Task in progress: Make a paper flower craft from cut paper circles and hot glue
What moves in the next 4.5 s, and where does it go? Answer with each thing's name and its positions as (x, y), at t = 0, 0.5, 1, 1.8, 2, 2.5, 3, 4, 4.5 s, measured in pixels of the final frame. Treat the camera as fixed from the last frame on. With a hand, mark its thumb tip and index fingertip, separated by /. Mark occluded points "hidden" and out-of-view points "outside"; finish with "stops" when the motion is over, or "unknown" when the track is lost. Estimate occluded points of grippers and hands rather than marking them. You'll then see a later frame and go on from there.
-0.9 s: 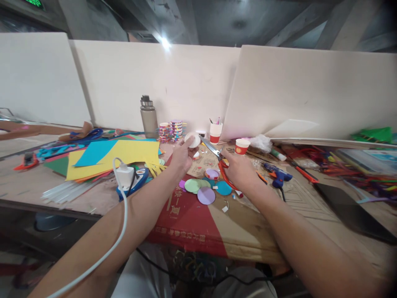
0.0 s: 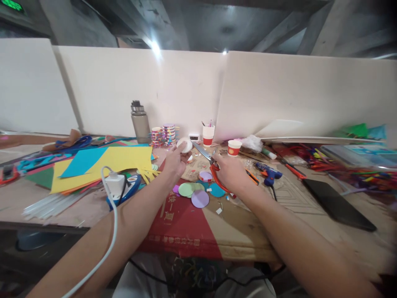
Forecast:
right hand: (219, 165)/(214, 162) (218, 167)/(211, 162) (219, 167)/(211, 163) (199, 169)/(210, 178) (200, 167)/(206, 178) (200, 166)/(206, 177) (201, 166)/(206, 177) (200, 166)/(204, 178) (197, 171)/(206, 177)

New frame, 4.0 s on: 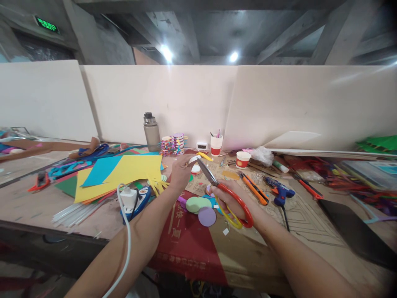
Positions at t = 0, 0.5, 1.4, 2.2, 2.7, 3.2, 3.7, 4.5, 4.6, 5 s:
red and yellow scissors: (217, 185) (216, 184) hidden (216, 186) (216, 186) (215, 185) (216, 185) (216, 185) (217, 184) (223, 179)

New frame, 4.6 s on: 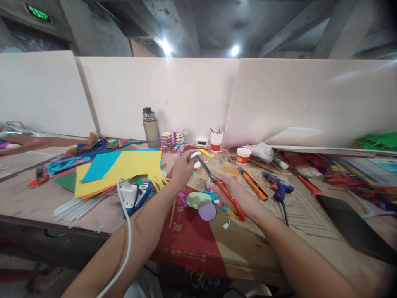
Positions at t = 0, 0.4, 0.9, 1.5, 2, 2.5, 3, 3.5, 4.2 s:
red and yellow scissors: (218, 179) (223, 174) (221, 175) (221, 175) (222, 175) (221, 175) (221, 175) (222, 175) (230, 175)
white paper cup base: (195, 156) (190, 155) (191, 157) (192, 158) (193, 158) (193, 158) (193, 159) (192, 159) (201, 167)
left hand: (195, 157)/(199, 153) (196, 153)/(194, 152) (200, 156)/(196, 155) (200, 158)/(197, 156) (202, 158)/(198, 156) (202, 158)/(199, 156) (202, 160)/(199, 156) (201, 160)/(198, 160) (204, 169)/(202, 169)

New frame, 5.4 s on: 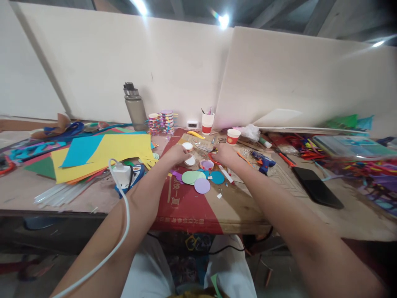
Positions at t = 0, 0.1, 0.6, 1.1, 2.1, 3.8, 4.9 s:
red and yellow scissors: (211, 154) (209, 152) (206, 153) (202, 156) stops
lavender paper circle: (207, 164) (207, 164) (207, 164) (210, 162) (217, 158) (197, 165) (218, 177)
red and white cut cup piece: (207, 168) (207, 168) (207, 168) (204, 167) (186, 165) stops
left hand: (190, 157)/(188, 158) (189, 156)/(187, 159) (199, 153)/(196, 157) (199, 161)/(200, 164) (187, 149)/(187, 151) (173, 115)/(179, 132) (177, 118)/(180, 133)
right hand: (212, 156)/(213, 152) (209, 156)/(210, 151) (213, 168)/(215, 167) (219, 181)/(215, 173) (216, 157)/(215, 160) (195, 182)/(194, 184) (189, 173)/(188, 176)

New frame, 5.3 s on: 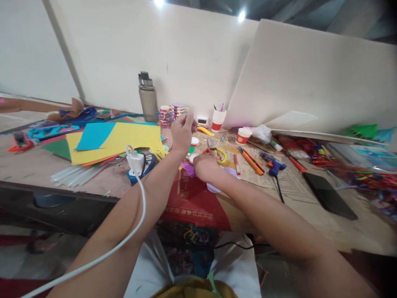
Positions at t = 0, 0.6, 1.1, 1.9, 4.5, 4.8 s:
lavender paper circle: (231, 172) (231, 172) (231, 172) (232, 158) (223, 143) (220, 142)
blue hot glue gun: (275, 165) (275, 165) (275, 165) (275, 165) (292, 148) (277, 128)
magenta paper strip: (189, 169) (189, 168) (235, 144) (244, 144) (230, 160) (230, 160)
left hand: (193, 110)/(195, 126) (193, 111)/(195, 125) (222, 144)/(218, 150) (229, 157)/(223, 156) (225, 144)/(220, 141) (220, 144)/(216, 143)
right hand: (199, 167)/(196, 169) (197, 167)/(193, 164) (230, 149)/(233, 147) (238, 147)/(241, 151) (282, 153)/(282, 153) (264, 141)/(267, 135)

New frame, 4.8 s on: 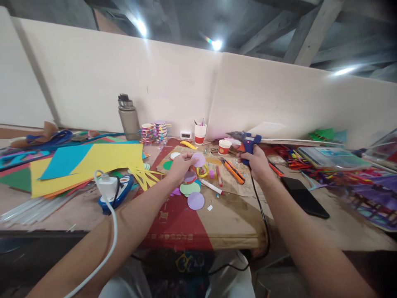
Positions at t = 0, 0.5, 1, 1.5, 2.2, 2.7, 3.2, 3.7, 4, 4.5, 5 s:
blue hot glue gun: (247, 142) (225, 155) (223, 157) (224, 157) (224, 158) (223, 158) (223, 158) (223, 158) (234, 154) (257, 159) (254, 168)
right hand: (240, 154)/(242, 147) (222, 164)/(220, 160) (220, 166)/(218, 159) (221, 165)/(218, 158) (221, 166)/(219, 160) (220, 167)/(218, 160) (220, 167)/(218, 159) (220, 168)/(218, 161) (228, 160)/(228, 160) (250, 163)/(255, 165) (252, 167)/(255, 168)

